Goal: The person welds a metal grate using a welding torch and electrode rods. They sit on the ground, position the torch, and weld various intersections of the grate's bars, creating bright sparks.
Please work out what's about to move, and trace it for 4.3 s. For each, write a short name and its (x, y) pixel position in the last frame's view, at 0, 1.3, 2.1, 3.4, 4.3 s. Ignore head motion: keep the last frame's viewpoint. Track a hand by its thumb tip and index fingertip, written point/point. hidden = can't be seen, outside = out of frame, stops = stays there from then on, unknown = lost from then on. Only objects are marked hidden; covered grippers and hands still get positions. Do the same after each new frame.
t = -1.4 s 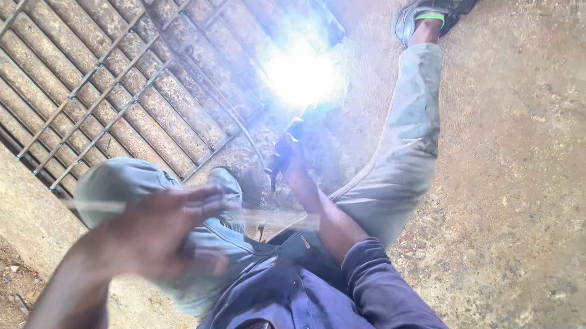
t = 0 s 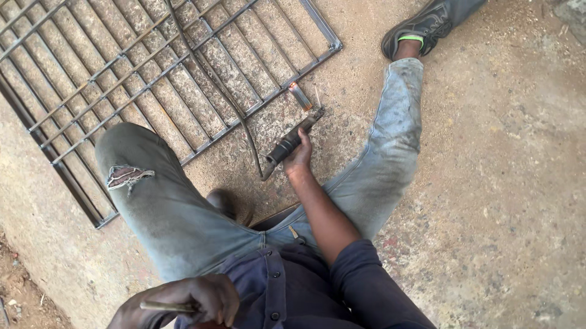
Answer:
black electrode holder (welding torch): (293, 139) (266, 83) (283, 49) (171, 8) (44, 133)
long spare electrode rod: (179, 308) (112, 289) (125, 179) (90, 152) hidden
left hand: (215, 312)/(230, 300) outside/(149, 268) (116, 195)/(136, 200) (97, 160)/(108, 170) (58, 154)/(66, 137)
right hand: (299, 126)/(293, 128) (284, 69)/(262, 75) (285, 32)/(284, 45) outside/(164, 4) (213, 101)/(198, 28)

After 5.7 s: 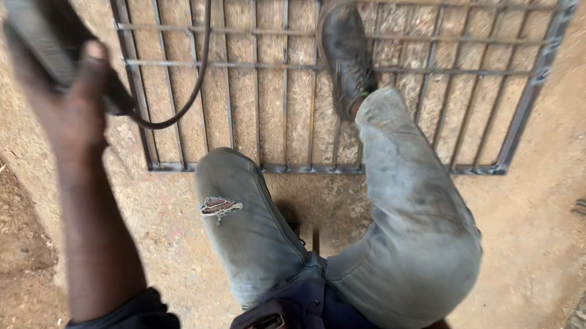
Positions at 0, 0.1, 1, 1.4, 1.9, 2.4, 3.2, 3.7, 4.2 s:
black electrode holder (welding torch): (60, 50) (34, 44) (27, 54) (30, 146) (139, 74) (216, 22) outside outside outside
long spare electrode rod: hidden hidden hidden hidden hidden (229, 66) (190, 56) (165, 51) (197, 72)
small rusty metal stool: (316, 243) (333, 237) (383, 141) (396, 147) (387, 145) (393, 151) (371, 158) hidden hidden
left hand: (95, 67)/(26, 30) (48, 49)/(10, 24) (92, 87)/outside (93, 144)/outside unknown
right hand: (384, 199)/(388, 197) (393, 192)/(396, 190) (443, 90)/(442, 98) (436, 75)/(438, 81) (464, 84)/(465, 89) (474, 90)/(477, 98) (434, 84)/(438, 96) (412, 63)/(415, 77) (420, 54)/(426, 67)

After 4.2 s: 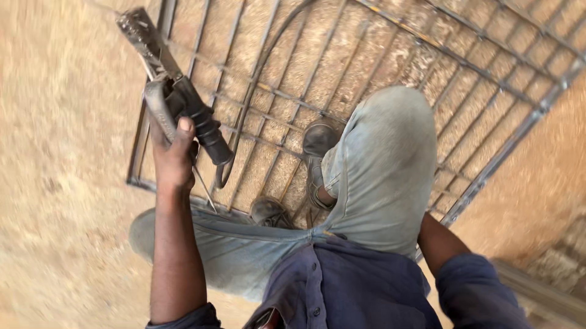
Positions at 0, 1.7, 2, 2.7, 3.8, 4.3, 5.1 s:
black electrode holder (welding torch): (176, 91) outside (325, 10) (243, 101) (236, 103) stops
long spare electrode rod: (200, 181) hidden hidden (55, 232) (73, 220) (76, 216) (76, 215)
right hand: (376, 173)/(378, 180) outside outside (234, 112)/(237, 87) (230, 122)/(229, 89) (230, 122)/(234, 88) (231, 121)/(236, 86)

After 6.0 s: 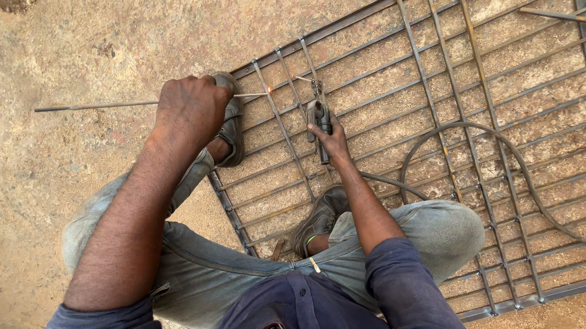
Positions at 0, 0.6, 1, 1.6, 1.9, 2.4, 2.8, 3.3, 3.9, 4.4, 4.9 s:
black electrode holder (welding torch): (320, 121) (318, 119) (318, 119) (318, 120) (316, 118) (337, 109) (333, 112) (332, 113) (332, 113) (331, 112) (349, 109)
long spare electrode rod: (152, 102) (157, 102) (155, 103) (156, 102) (156, 103) (158, 104) (157, 105) (157, 107) (187, 102) (187, 104) (194, 98)
left hand: (215, 102)/(223, 96) (214, 102)/(213, 105) (212, 102)/(214, 103) (212, 105)/(213, 107) (214, 105)/(215, 106) (210, 104)/(214, 107) (215, 104)/(216, 109) (215, 109)/(215, 109) (212, 101)/(216, 102) (210, 103)/(211, 106) (216, 96)/(219, 101)
right hand: (308, 126)/(323, 111) (306, 126)/(325, 109) (305, 126)/(322, 109) (305, 127)/(325, 111) (303, 129)/(322, 110) (323, 115)/(346, 103) (322, 117)/(344, 106) (320, 117)/(344, 107) (319, 117)/(342, 106) (316, 118)/(341, 106) (337, 112)/(356, 103)

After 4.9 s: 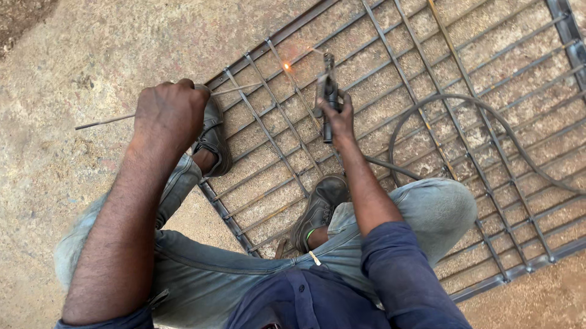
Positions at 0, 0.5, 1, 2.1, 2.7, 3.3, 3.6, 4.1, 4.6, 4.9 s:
black electrode holder (welding torch): (329, 96) (345, 135) (299, 167) (296, 166) (297, 166) (297, 165) (301, 162) (310, 157) stops
long spare electrode rod: (168, 105) (180, 82) (163, 91) (177, 106) (177, 105) (179, 104) stops
left hand: (190, 100)/(194, 105) (207, 79)/(217, 78) (188, 86)/(202, 82) (204, 105)/(198, 106) (200, 104)/(194, 106) (200, 105)/(194, 105) (204, 106)/(202, 104) (205, 106)/(208, 102) (202, 104)/(195, 104) (204, 105)/(194, 104)
right hand: (317, 101)/(336, 89) (343, 137)/(352, 132) (287, 177)/(309, 160) (287, 176)/(305, 158) (285, 176)/(302, 161) (286, 175)/(302, 160) (290, 171)/(305, 155) (299, 162)/(318, 150) stops

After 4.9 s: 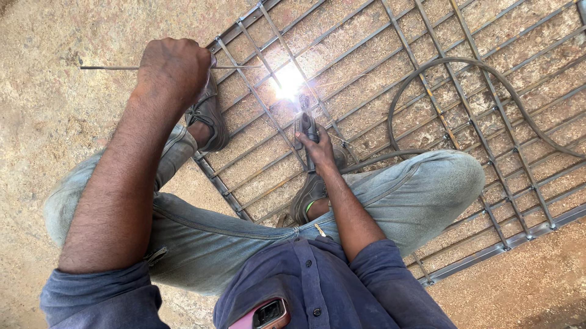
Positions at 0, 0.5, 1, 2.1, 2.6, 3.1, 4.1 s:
black electrode holder (welding torch): (307, 130) (306, 130) (305, 130) (327, 113) stops
long spare electrode rod: (170, 68) (170, 69) (171, 69) (182, 61) (183, 62) (181, 62) (173, 66)
left hand: (195, 71)/(185, 71) (194, 70)/(185, 71) (194, 71)/(186, 71) (209, 65)/(214, 65) (205, 64)/(203, 65) (205, 67)/(206, 65) (197, 63)/(198, 62)
right hand: (295, 133)/(316, 123) (295, 133)/(314, 123) (293, 134)/(314, 124) (318, 116)/(334, 105) stops

